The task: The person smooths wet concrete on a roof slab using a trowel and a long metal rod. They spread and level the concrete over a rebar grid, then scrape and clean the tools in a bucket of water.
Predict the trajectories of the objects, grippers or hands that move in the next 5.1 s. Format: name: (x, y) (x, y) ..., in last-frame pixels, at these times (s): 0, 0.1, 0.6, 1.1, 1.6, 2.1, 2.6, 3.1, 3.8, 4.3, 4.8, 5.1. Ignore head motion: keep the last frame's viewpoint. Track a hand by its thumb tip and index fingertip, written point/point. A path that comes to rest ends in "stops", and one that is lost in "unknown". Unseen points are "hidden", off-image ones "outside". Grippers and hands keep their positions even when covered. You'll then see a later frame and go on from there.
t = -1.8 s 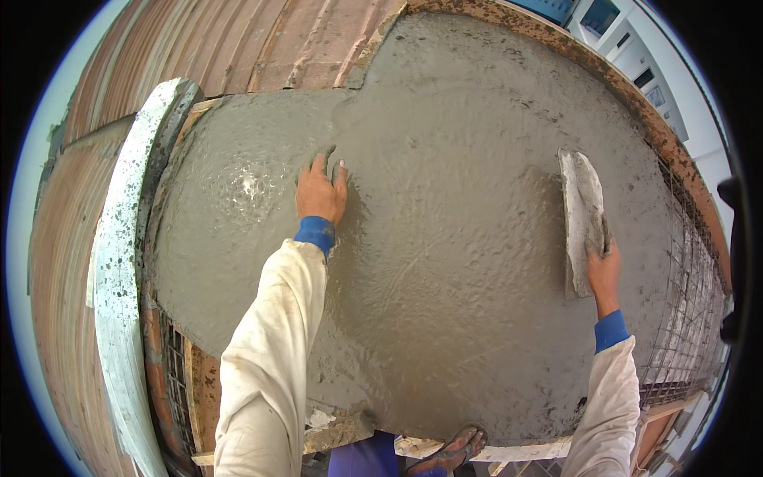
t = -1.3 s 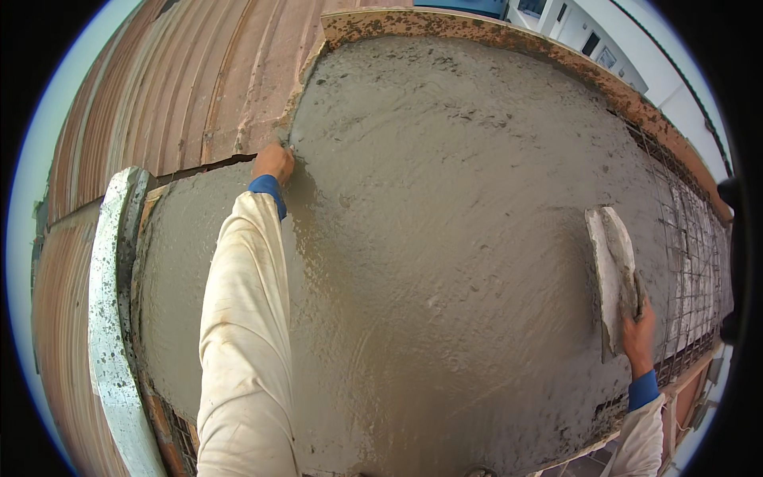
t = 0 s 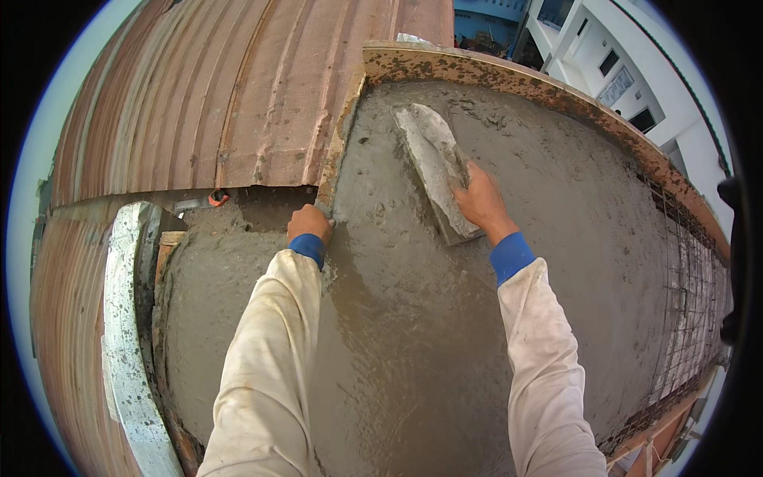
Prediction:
rectangular concrete float trowel: (438, 171) (436, 212) (430, 135) (451, 123) (418, 126) (421, 117) (572, 164) (374, 114) (422, 120) (587, 168) (362, 191) (476, 176)
left hand: (331, 222)/(314, 220) (333, 222)/(315, 222) (332, 222)/(312, 222) (333, 224)/(314, 223) (332, 223)/(314, 223) (325, 227)/(310, 224) (325, 225)/(308, 224) (327, 225)/(311, 223) (323, 228)/(308, 227) (324, 225)/(306, 223) (323, 223)/(304, 221) (315, 224)/(300, 218)
right hand: (456, 186)/(464, 164) (484, 235)/(475, 209) (451, 141)/(445, 127) (456, 126)/(463, 123) (430, 124)/(434, 117) (410, 123)/(411, 121) (571, 163)/(574, 157) (381, 104)/(385, 116) (406, 112)/(415, 113) (586, 157)/(591, 161) (350, 211)/(361, 195) (471, 181)/(479, 177)

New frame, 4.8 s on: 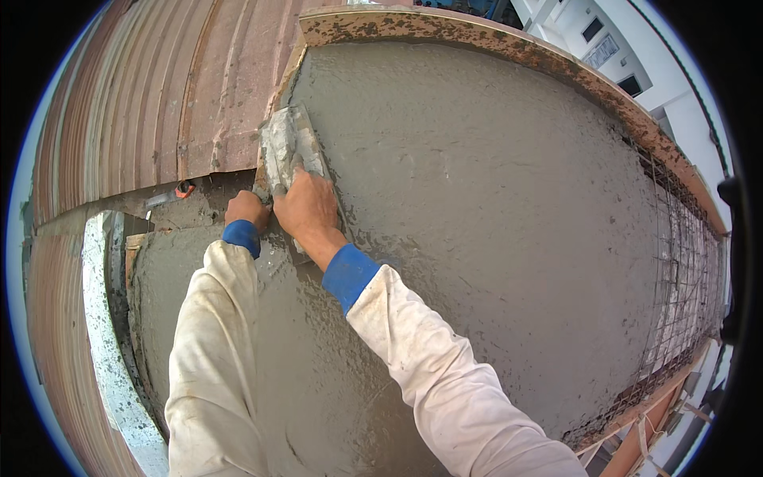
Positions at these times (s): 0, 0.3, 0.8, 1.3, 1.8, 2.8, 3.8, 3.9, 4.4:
rectangular concrete float trowel: (298, 171) (430, 141) (567, 220) (352, 276) (619, 318) (255, 419) (523, 317) (568, 347) (475, 376)
left hand: (270, 207)/(252, 207) (263, 209)/(248, 204) (265, 204)/(251, 200) (251, 190)/(242, 185) (251, 188)/(242, 185) outside outside outside outside
right hand: (286, 194)/(299, 174) (423, 147)/(434, 141) (576, 227)/(579, 220) (354, 312)/(362, 287) (626, 318)/(629, 320) (269, 440)/(259, 414) (523, 311)/(535, 302) (574, 344)/(580, 340) (485, 388)/(493, 370)

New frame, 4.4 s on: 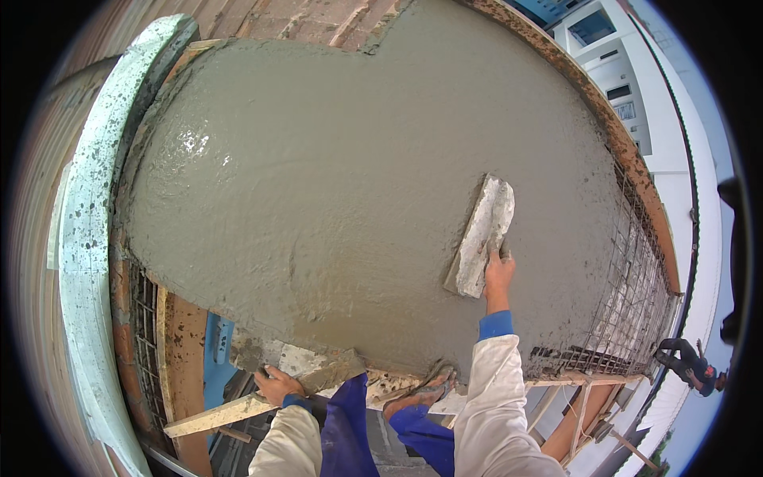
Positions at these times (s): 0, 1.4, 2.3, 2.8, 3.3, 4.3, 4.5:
rectangular concrete float trowel: (480, 236) (522, 317) (367, 142) (185, 244) (286, 297) (535, 235) (562, 262)
left hand: (266, 366)/(255, 372) (265, 364)/(256, 371) (276, 366)/(270, 368) (287, 362)/(278, 364) (280, 361)/(272, 363) (248, 358)/(237, 364) (249, 358)/(239, 363)
right hand: (491, 245)/(494, 237) (527, 316)/(530, 318) (373, 134)/(380, 131) (184, 237)/(187, 221) (305, 301)/(302, 284) (540, 235)/(544, 235) (572, 255)/(570, 257)

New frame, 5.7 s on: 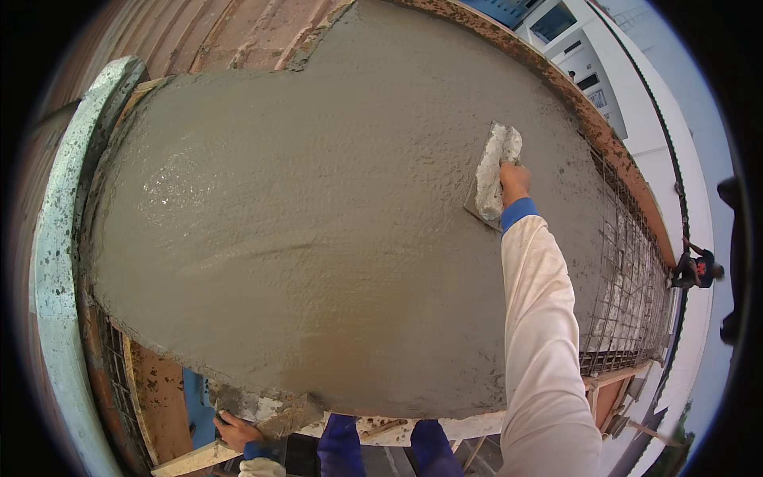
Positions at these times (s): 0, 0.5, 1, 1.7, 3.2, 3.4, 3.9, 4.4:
rectangular concrete float trowel: (495, 174) (468, 255) (185, 282) (557, 325) (517, 390) (521, 384) (497, 402) (488, 392)
left hand: (221, 410)/(214, 419) (231, 407)/(223, 412) (233, 405)/(227, 411) (203, 392)/(194, 398) (490, 429)/(501, 404) (503, 415)/(515, 387) (499, 407)/(488, 391) (492, 392)/(478, 377)
right hand: (501, 161)/(507, 170) (481, 254)/(483, 246) (196, 306)/(205, 283) (561, 328)/(564, 324) (518, 403)/(506, 400) (533, 407)/(526, 400) (509, 465)/(506, 463) outside/(496, 475)

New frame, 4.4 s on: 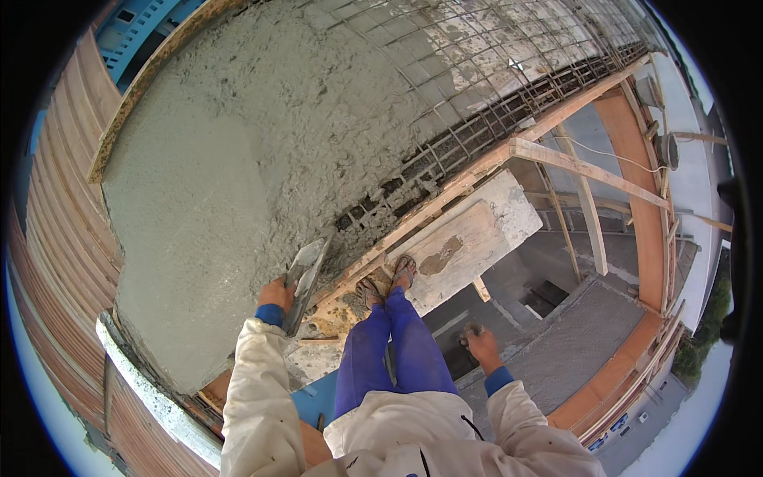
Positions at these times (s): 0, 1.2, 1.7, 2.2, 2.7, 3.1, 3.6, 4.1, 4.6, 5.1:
rectangular concrete float trowel: (305, 281) (268, 285) (207, 66) (249, 157) (335, 40) (350, 28) (507, 108) (498, 67) (561, 35) (650, 100)
long metal rod: hidden hidden hidden (517, 23) (517, 23) (517, 23) (524, 19) (543, 1) outside outside
left hand: (294, 284)/(283, 280) (261, 296)/(245, 286) (196, 75)/(182, 69) (225, 166)/(205, 178) (329, 39)/(295, 54) (359, 16)/(316, 26) (523, 98)/(497, 116) (527, 58)/(489, 73) (607, 55)/(600, 74) (671, 114)/(676, 147)
right hand: (467, 331)/(466, 327) (531, 331)/(527, 330) (644, 192)/(639, 198) (685, 189)/(681, 197) outside/(577, 6) (503, 11)/(502, 17) (504, 35)/(504, 40) (553, 20)/(553, 29) unknown

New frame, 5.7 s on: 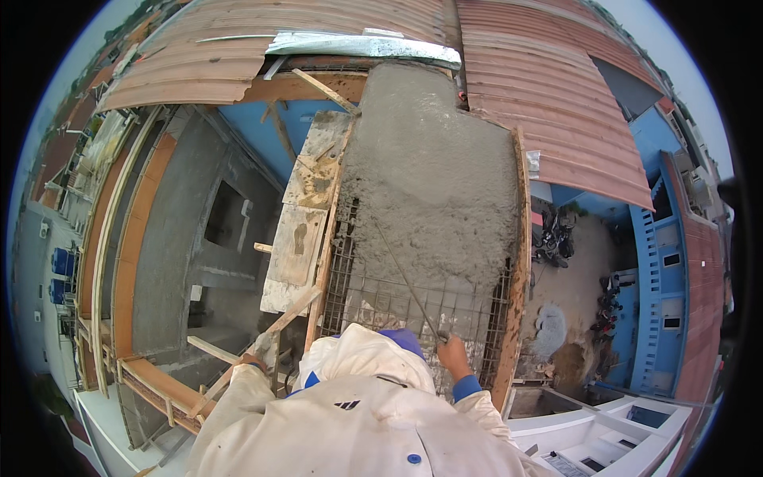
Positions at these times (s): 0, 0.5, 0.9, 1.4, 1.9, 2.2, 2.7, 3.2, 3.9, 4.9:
rectangular concrete float trowel: (265, 353) (277, 353) (268, 354) (274, 307) (274, 299) (278, 306) (281, 288) (275, 293) (282, 283) (286, 281)
long metal rod: (409, 284) (390, 245) (374, 215) (383, 241) (370, 239) (372, 242) (353, 230) (358, 245) (359, 274) (355, 281)
left hand: (259, 359)/(248, 356) (274, 362)/(260, 359) (264, 358)/(252, 355) (270, 314)/(260, 310) (270, 305)/(260, 301) (273, 312)/(264, 307) (275, 297)/(265, 291) (272, 299)/(262, 296) (277, 290)/(268, 286) (280, 289)/(271, 285)
right hand: (439, 342)/(439, 335) (410, 280)/(411, 279) (390, 238)/(391, 239) (391, 257)/(393, 255) (378, 254)/(380, 249) (381, 254)/(382, 250) (356, 233)/(354, 236) (358, 247)/(361, 248) (363, 285)/(366, 283) (348, 271)/(352, 273)

